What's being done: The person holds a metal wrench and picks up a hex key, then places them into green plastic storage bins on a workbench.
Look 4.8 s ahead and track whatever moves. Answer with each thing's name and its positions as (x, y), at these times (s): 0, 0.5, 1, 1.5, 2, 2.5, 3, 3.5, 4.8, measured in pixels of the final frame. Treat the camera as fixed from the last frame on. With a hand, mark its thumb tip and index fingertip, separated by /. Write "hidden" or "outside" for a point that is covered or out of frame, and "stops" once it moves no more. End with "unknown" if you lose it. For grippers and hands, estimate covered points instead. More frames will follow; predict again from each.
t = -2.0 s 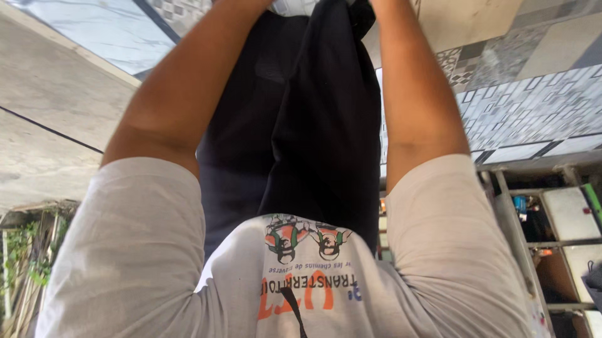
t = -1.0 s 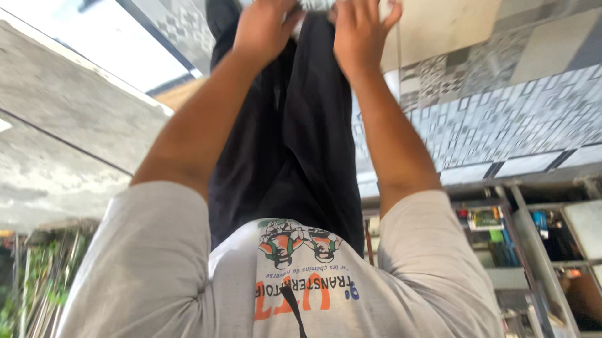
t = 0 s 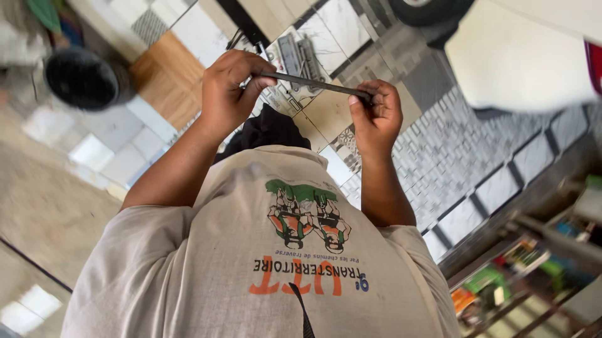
dark L-shaped hex key wrench: (315, 84) (330, 155) (339, 210) (392, 301) outside outside outside outside outside
left hand: (277, 82)/(271, 78) (294, 136)/(290, 118) (311, 185)/(308, 172) (376, 286)/(379, 276) (416, 333)/(416, 329) (435, 335)/(432, 328) outside outside/(503, 337) outside
right hand: (353, 98)/(368, 84) (363, 184)/(373, 177) (374, 251)/(380, 250) outside/(422, 334) outside outside outside outside outside

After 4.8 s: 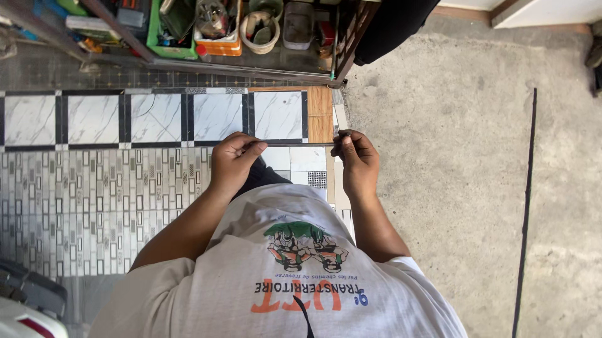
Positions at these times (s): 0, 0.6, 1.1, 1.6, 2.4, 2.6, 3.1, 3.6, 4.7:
dark L-shaped hex key wrench: (301, 145) (312, 40) outside outside outside outside outside outside hidden
left hand: (265, 145)/(263, 145) (274, 40)/(273, 34) outside outside outside outside outside (169, 32)/(169, 37) (172, 295)/(169, 289)
right hand: (345, 138)/(340, 134) (358, 42)/(359, 30) outside outside outside outside outside outside (85, 206)/(88, 211)

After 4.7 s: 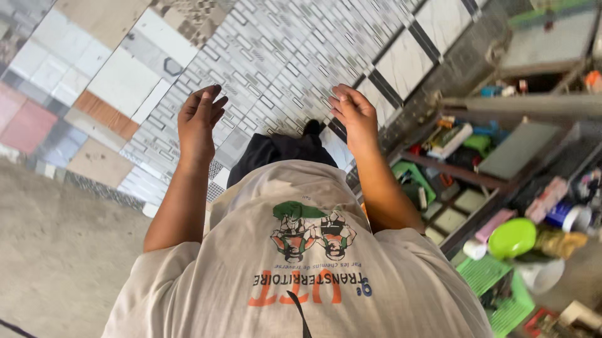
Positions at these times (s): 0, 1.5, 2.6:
left hand: (206, 95)/(215, 89) outside outside
right hand: (343, 97)/(338, 87) outside outside

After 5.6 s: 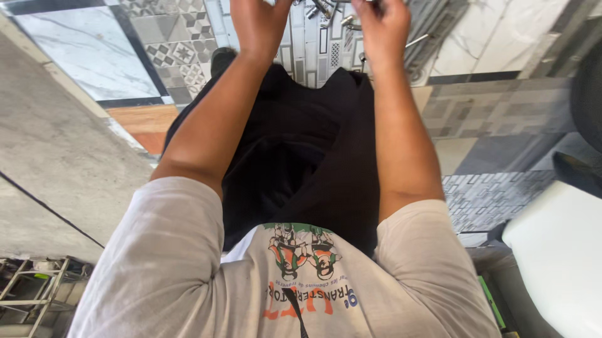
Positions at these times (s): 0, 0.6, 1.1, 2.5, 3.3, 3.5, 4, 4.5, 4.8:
left hand: outside/(274, 4) outside/(324, 300) outside outside outside outside outside outside outside
right hand: (359, 13)/(367, 8) (447, 314)/(449, 304) outside outside outside outside outside outside outside

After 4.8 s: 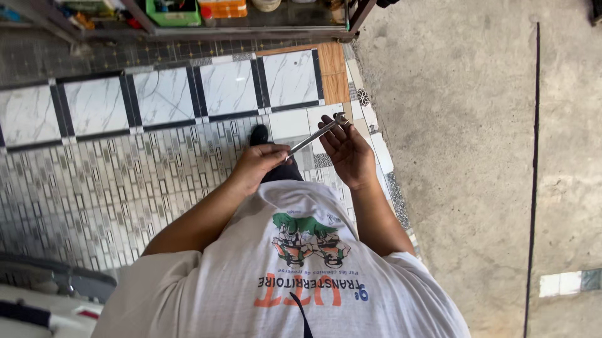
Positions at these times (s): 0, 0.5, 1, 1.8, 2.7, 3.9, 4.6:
silver combination wrench: (313, 137) (291, 60) (305, 12) outside outside outside outside
left hand: (283, 156)/(288, 151) (264, 79)/(269, 76) (284, 23)/(286, 20) outside outside outside outside
right hand: (353, 128)/(337, 120) (307, 36)/(300, 32) outside outside outside outside outside

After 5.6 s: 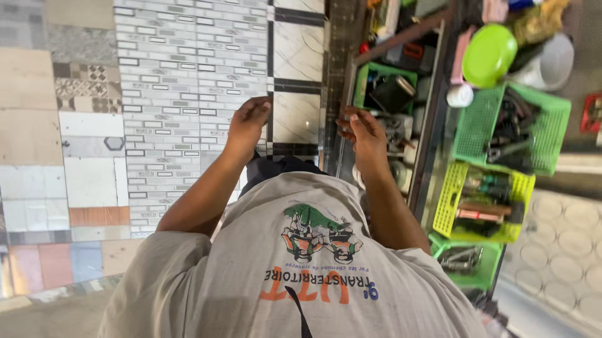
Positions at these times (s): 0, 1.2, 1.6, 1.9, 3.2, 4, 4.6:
left hand: (267, 105)/(271, 101) (124, 132)/(112, 123) (21, 153)/(25, 142) outside outside outside outside
right hand: (354, 116)/(348, 110) (114, 1)/(112, 12) (25, 9)/(21, 21) outside outside outside outside

